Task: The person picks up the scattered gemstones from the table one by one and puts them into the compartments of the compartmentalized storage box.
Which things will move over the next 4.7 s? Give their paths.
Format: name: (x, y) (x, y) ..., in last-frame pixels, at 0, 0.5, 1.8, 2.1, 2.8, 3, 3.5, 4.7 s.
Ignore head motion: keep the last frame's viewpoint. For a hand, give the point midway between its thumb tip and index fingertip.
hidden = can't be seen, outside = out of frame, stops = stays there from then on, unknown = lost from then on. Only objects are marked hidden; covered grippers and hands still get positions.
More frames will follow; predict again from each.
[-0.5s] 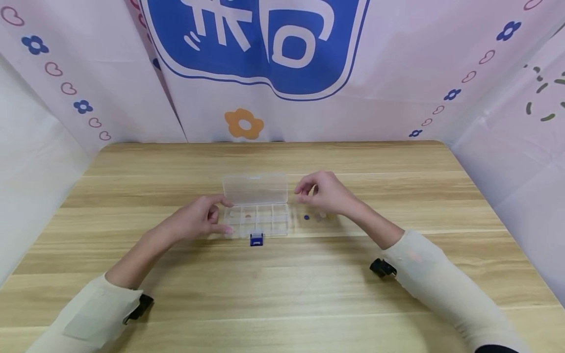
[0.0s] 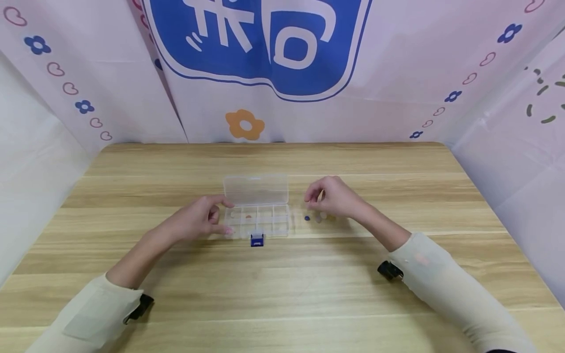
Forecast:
dark blue gemstone: (307, 218) (307, 218) (307, 208) (308, 207) (307, 206) (306, 206) (302, 205) (286, 206)
right hand: (300, 206) (301, 219) (299, 208) (301, 207) (301, 207) (301, 206) (296, 206) (281, 208)

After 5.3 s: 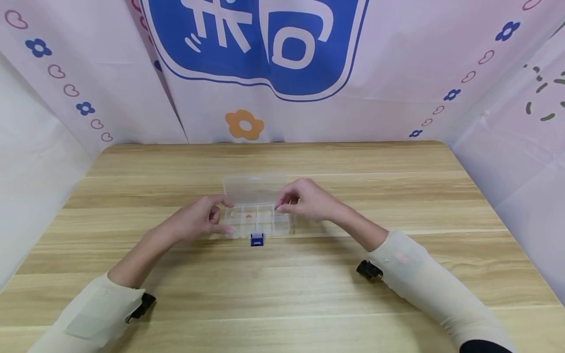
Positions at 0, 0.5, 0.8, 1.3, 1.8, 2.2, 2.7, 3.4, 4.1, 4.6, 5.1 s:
dark blue gemstone: (276, 209) (271, 210) (268, 213) (264, 215) (259, 216) (257, 216) (253, 217) (250, 220) (248, 221) (253, 228) (253, 228)
right hand: (271, 211) (266, 213) (262, 215) (258, 216) (252, 217) (250, 218) (246, 218) (244, 220) (242, 222) (241, 222) (248, 217)

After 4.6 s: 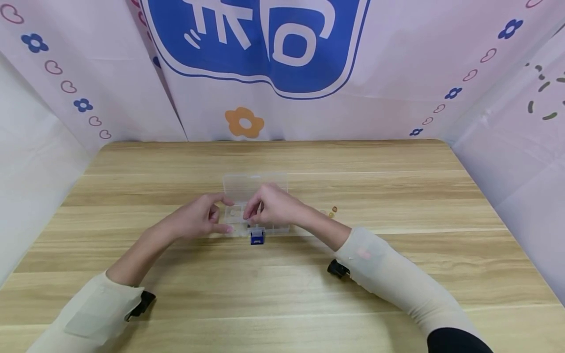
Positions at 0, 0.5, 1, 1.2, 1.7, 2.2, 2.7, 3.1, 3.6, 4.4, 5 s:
yellow gemstone: (332, 214) (332, 214) (332, 214) (332, 214) (332, 214) (332, 214) (332, 214) (332, 214) (330, 214) (325, 210) (320, 208)
right hand: (241, 221) (248, 215) (266, 207) (272, 205) (285, 203) (299, 206) (314, 208) (321, 211) (321, 214) (318, 210) (313, 210)

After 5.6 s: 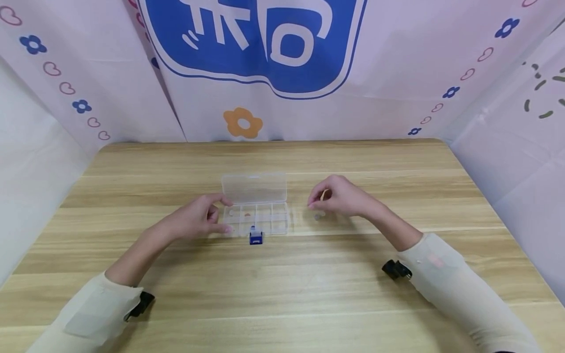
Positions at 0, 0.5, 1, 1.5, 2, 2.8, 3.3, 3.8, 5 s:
yellow gemstone: (309, 207) (302, 207) (295, 204) (286, 201) (283, 203) (273, 205) (269, 206) (265, 207) (262, 208)
right hand: (302, 208) (295, 207) (288, 204) (280, 202) (275, 203) (266, 206) (262, 207) (258, 207) (255, 208)

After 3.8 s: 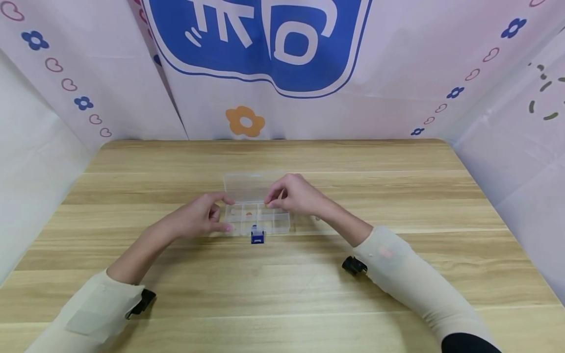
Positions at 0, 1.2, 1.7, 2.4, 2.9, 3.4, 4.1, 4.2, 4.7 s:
right hand: (260, 207) (257, 207) (256, 208) (258, 207) (265, 206) (283, 205) (315, 205) (319, 205) (328, 208)

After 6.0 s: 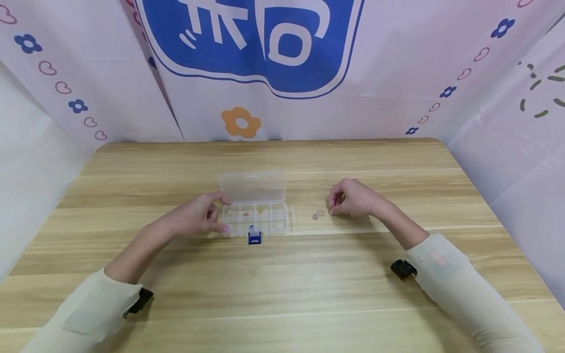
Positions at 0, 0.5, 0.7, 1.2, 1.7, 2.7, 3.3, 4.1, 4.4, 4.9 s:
amber-brown gemstone: (330, 210) (330, 209) (329, 208) (326, 203) (324, 201) (315, 199) (306, 204) (297, 203) (294, 204) (292, 203)
right hand: (324, 211) (324, 211) (323, 210) (320, 205) (318, 202) (309, 200) (299, 204) (290, 203) (288, 204) (285, 204)

